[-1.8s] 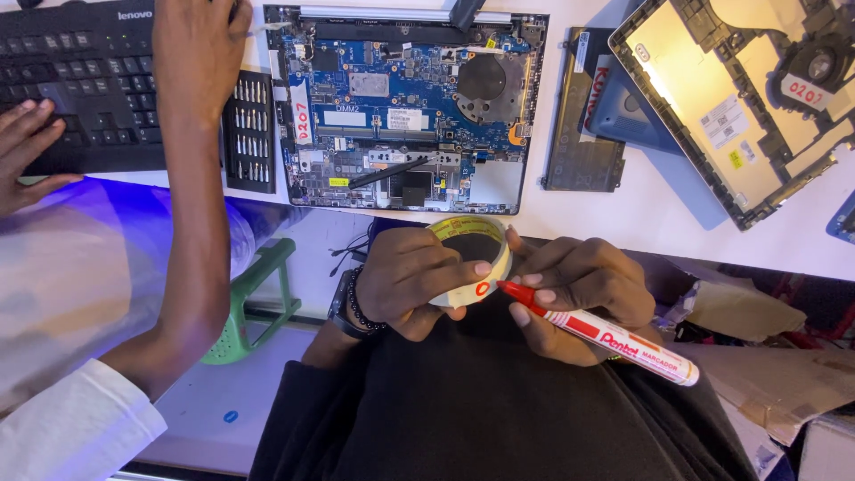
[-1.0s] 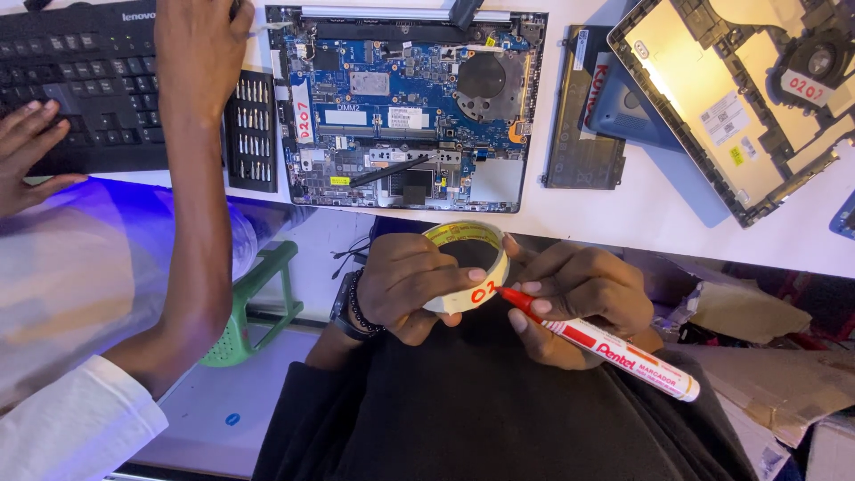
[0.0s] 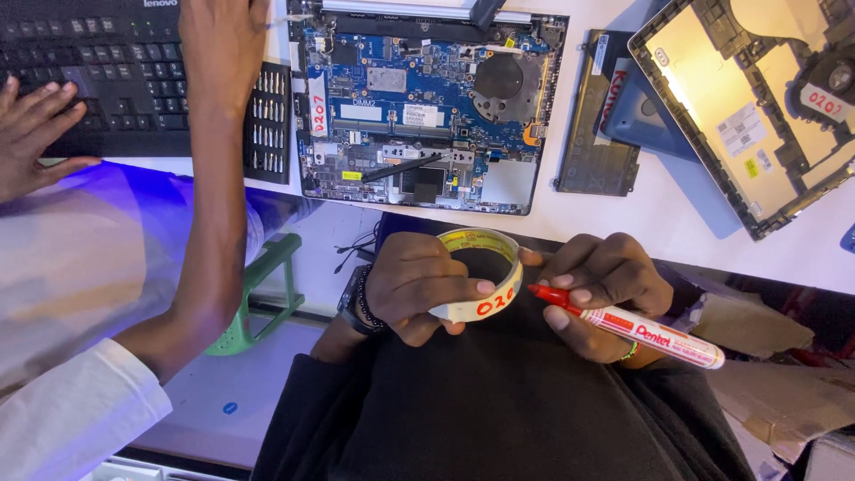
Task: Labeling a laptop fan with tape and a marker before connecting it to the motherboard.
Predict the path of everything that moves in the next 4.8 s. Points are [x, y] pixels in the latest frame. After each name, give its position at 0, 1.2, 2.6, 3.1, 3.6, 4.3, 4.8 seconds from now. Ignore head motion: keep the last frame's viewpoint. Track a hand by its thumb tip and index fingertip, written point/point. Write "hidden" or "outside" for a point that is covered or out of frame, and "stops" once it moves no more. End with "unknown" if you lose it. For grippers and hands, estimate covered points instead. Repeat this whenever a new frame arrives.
masking tape roll with yellow core: [477, 273] [470, 287] [478, 252] [492, 247] [496, 224] [631, 243] [676, 228]
red and white Pentel marker: [628, 326] [613, 353] [552, 327] [559, 287] [812, 201] [761, 71] [761, 71]
tape label marked 0207: [496, 302] [491, 316] [506, 248] [524, 238] [525, 211] [639, 254] [684, 254]
left hand: [452, 325]/[463, 295] [443, 348]/[465, 313] [481, 309]/[471, 257] [505, 277]/[486, 240] [441, 253]/[472, 203] [576, 217]/[602, 222] [634, 201]/[658, 185]
right hand: [551, 312]/[579, 303] [531, 328]/[555, 323] [480, 328]/[516, 291] [553, 279]/[517, 260] [786, 198]/[811, 171] [810, 201]/[794, 162] [702, 270]/[668, 262]

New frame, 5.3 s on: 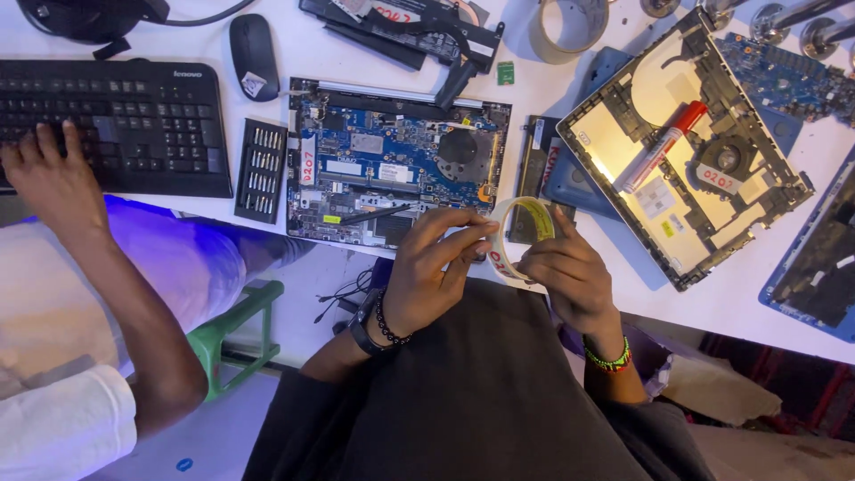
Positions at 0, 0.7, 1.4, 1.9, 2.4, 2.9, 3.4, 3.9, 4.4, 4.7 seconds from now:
masking tape roll with yellow core: [522, 242] [520, 211] [517, 181] [523, 184] [519, 185] [531, 173] [523, 183] [566, 174] [735, 87] [727, 102]
tape label marked 0207: [502, 265] [494, 222] [475, 198] [475, 198] [473, 205] [483, 202] [479, 209] [491, 240] [500, 249] [511, 254]
left hand: [481, 239]/[496, 228] [451, 240]/[448, 248] [437, 223]/[441, 187] [472, 208]/[472, 196] [470, 212]/[471, 202] [481, 207]/[482, 203] [483, 217]/[475, 217] [498, 220]/[501, 224] [502, 226]/[508, 224] [518, 240]/[517, 229]
right hand: [534, 269]/[520, 271] [513, 238]/[510, 232] [487, 213]/[485, 204] [488, 214]/[489, 204] [486, 217]/[489, 206] [497, 213]/[495, 192] [492, 223]/[487, 202] [529, 219]/[525, 204] [711, 114]/[720, 87] [533, 246]/[529, 232]

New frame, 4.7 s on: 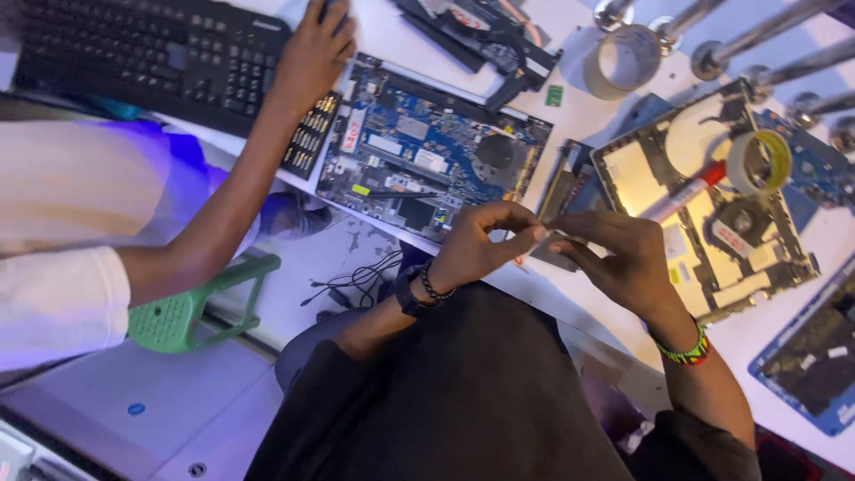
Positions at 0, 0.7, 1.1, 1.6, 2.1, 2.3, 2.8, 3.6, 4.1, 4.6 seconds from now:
black laptop heatsink with heat pipe: [496, 37] [496, 37] [496, 37] [496, 37] [498, 31] [492, 28] [486, 58] [503, 187] [488, 172] [481, 170]
tape label marked 0207: [529, 244] [436, 203] [402, 184] [453, 193] [555, 166] [547, 170] [466, 199] [487, 146] [519, 247] [499, 263]
left hand: [538, 233]/[539, 224] [448, 204]/[445, 195] [409, 190]/[413, 145] [455, 203]/[468, 142] [508, 113]/[509, 81] [500, 95]/[505, 72] [394, 106]/[420, 85] [445, 187]/[463, 169] [467, 244]/[476, 227] [463, 229]/[470, 245]
right hand: [551, 242]/[552, 227] [455, 201]/[448, 195] [418, 187]/[419, 175] [469, 188]/[468, 184] [573, 166]/[580, 164] [568, 172]/[574, 169] [481, 179]/[486, 174] [497, 126]/[503, 125] [528, 216]/[540, 214] [512, 253]/[517, 252]

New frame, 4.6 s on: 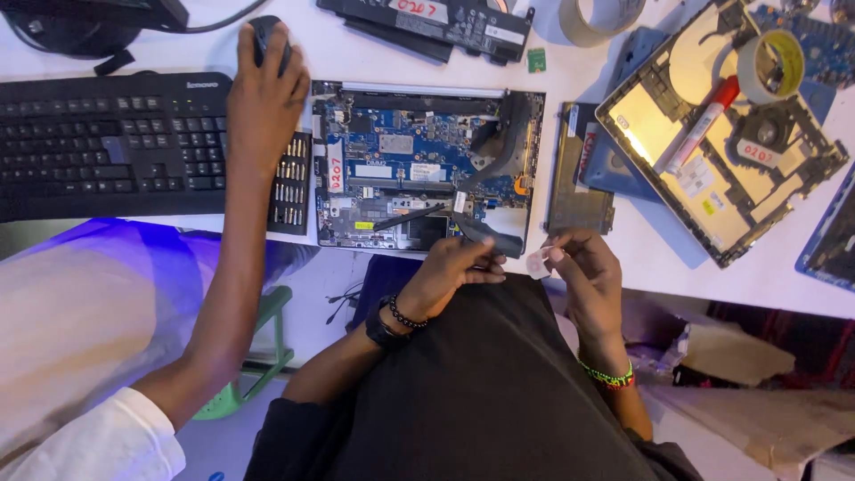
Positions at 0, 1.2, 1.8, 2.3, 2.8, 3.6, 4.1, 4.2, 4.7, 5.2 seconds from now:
black laptop heatsink with heat pipe: [489, 171] [474, 160] [474, 159] [474, 159] [476, 156] stops
tape label marked 0207: [540, 263] [495, 237] [505, 232] [508, 233] [510, 230] [511, 225] [510, 225] [509, 224] stops
left hand: [489, 237]/[498, 248] [470, 231]/[474, 211] [472, 232]/[479, 210] [473, 232]/[480, 208] [473, 229]/[482, 206] [471, 226]/[479, 202] [470, 226]/[475, 199] [470, 225]/[475, 199] [472, 225]/[476, 197] [475, 221]/[464, 191]
right hand: [551, 249]/[554, 246] [508, 233]/[516, 231] [512, 225]/[519, 222] [517, 226]/[524, 223] [522, 225]/[528, 222] [520, 224]/[527, 219] [519, 223]/[526, 215] [517, 222]/[525, 215] [520, 219]/[531, 216] [524, 216]/[523, 209]

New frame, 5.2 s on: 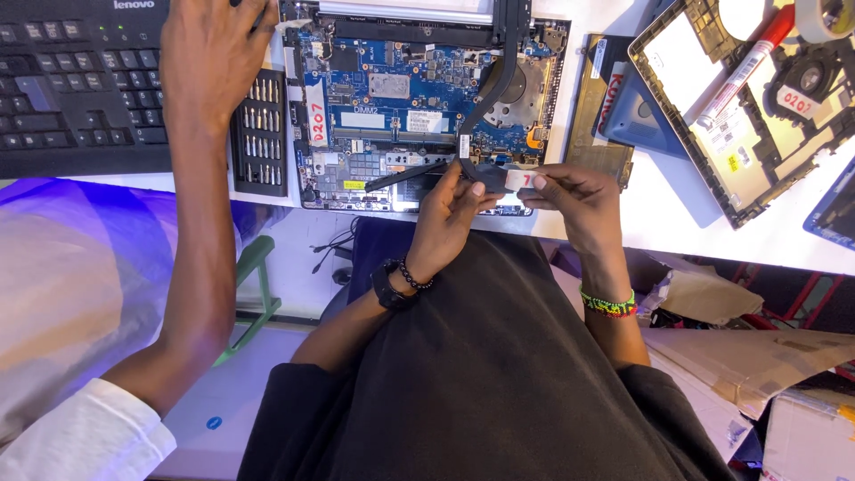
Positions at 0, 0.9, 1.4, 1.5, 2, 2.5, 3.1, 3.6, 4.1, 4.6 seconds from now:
black laptop heatsink with heat pipe: [486, 103] [486, 98] [487, 98] [488, 98] [488, 99] [493, 99] [479, 84] [478, 81] [484, 82] [497, 84]
tape label marked 0207: [522, 180] [493, 178] [494, 176] [495, 176] [500, 177] [506, 178] [503, 166] [502, 163] [511, 174] [516, 184]
left hand: [480, 185]/[466, 148] [467, 175]/[460, 157] [467, 168]/[461, 160] [470, 167]/[461, 158] [476, 166]/[470, 158] [481, 165]/[483, 158] [477, 162]/[475, 150] [472, 161]/[475, 151] [485, 177]/[483, 159] [492, 188]/[493, 169]
right hand: [535, 178]/[533, 169] [511, 185]/[512, 173] [511, 185]/[514, 172] [512, 186]/[515, 171] [523, 183]/[522, 169] [530, 188]/[523, 174] [537, 187]/[535, 169] [535, 195]/[538, 163] [548, 179]/[541, 164] [537, 185]/[546, 171]

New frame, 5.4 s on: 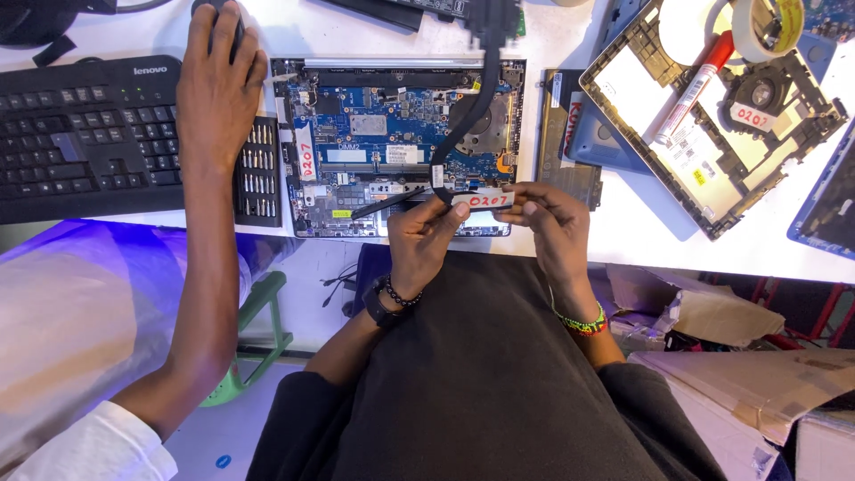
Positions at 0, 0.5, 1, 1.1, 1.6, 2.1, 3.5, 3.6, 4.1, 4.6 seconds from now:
black laptop heatsink with heat pipe: [469, 120] [500, 131] [498, 140] [500, 137] [510, 139] [495, 126] [536, 157] [593, 179] [673, 225] [664, 223]
tape label marked 0207: [486, 200] [483, 214] [486, 221] [485, 218] [484, 220] [454, 213] [532, 239] [565, 256] [604, 278] [619, 297]
left hand: [462, 210]/[460, 191] [462, 214]/[463, 192] [457, 218]/[460, 199] [460, 217]/[462, 196] [461, 212]/[466, 188] [435, 205]/[442, 183] [499, 246]/[500, 220] [530, 259]/[532, 237] [581, 286]/[584, 268] [540, 292]/[566, 282]
right hand: [520, 201]/[508, 186] [491, 209]/[483, 198] [503, 200]/[484, 196] [490, 205]/[479, 197] [469, 208]/[470, 196] [446, 213]/[447, 187] [606, 224]/[568, 221] [670, 223]/[621, 212] [676, 227]/[664, 215] [682, 225]/[674, 197]

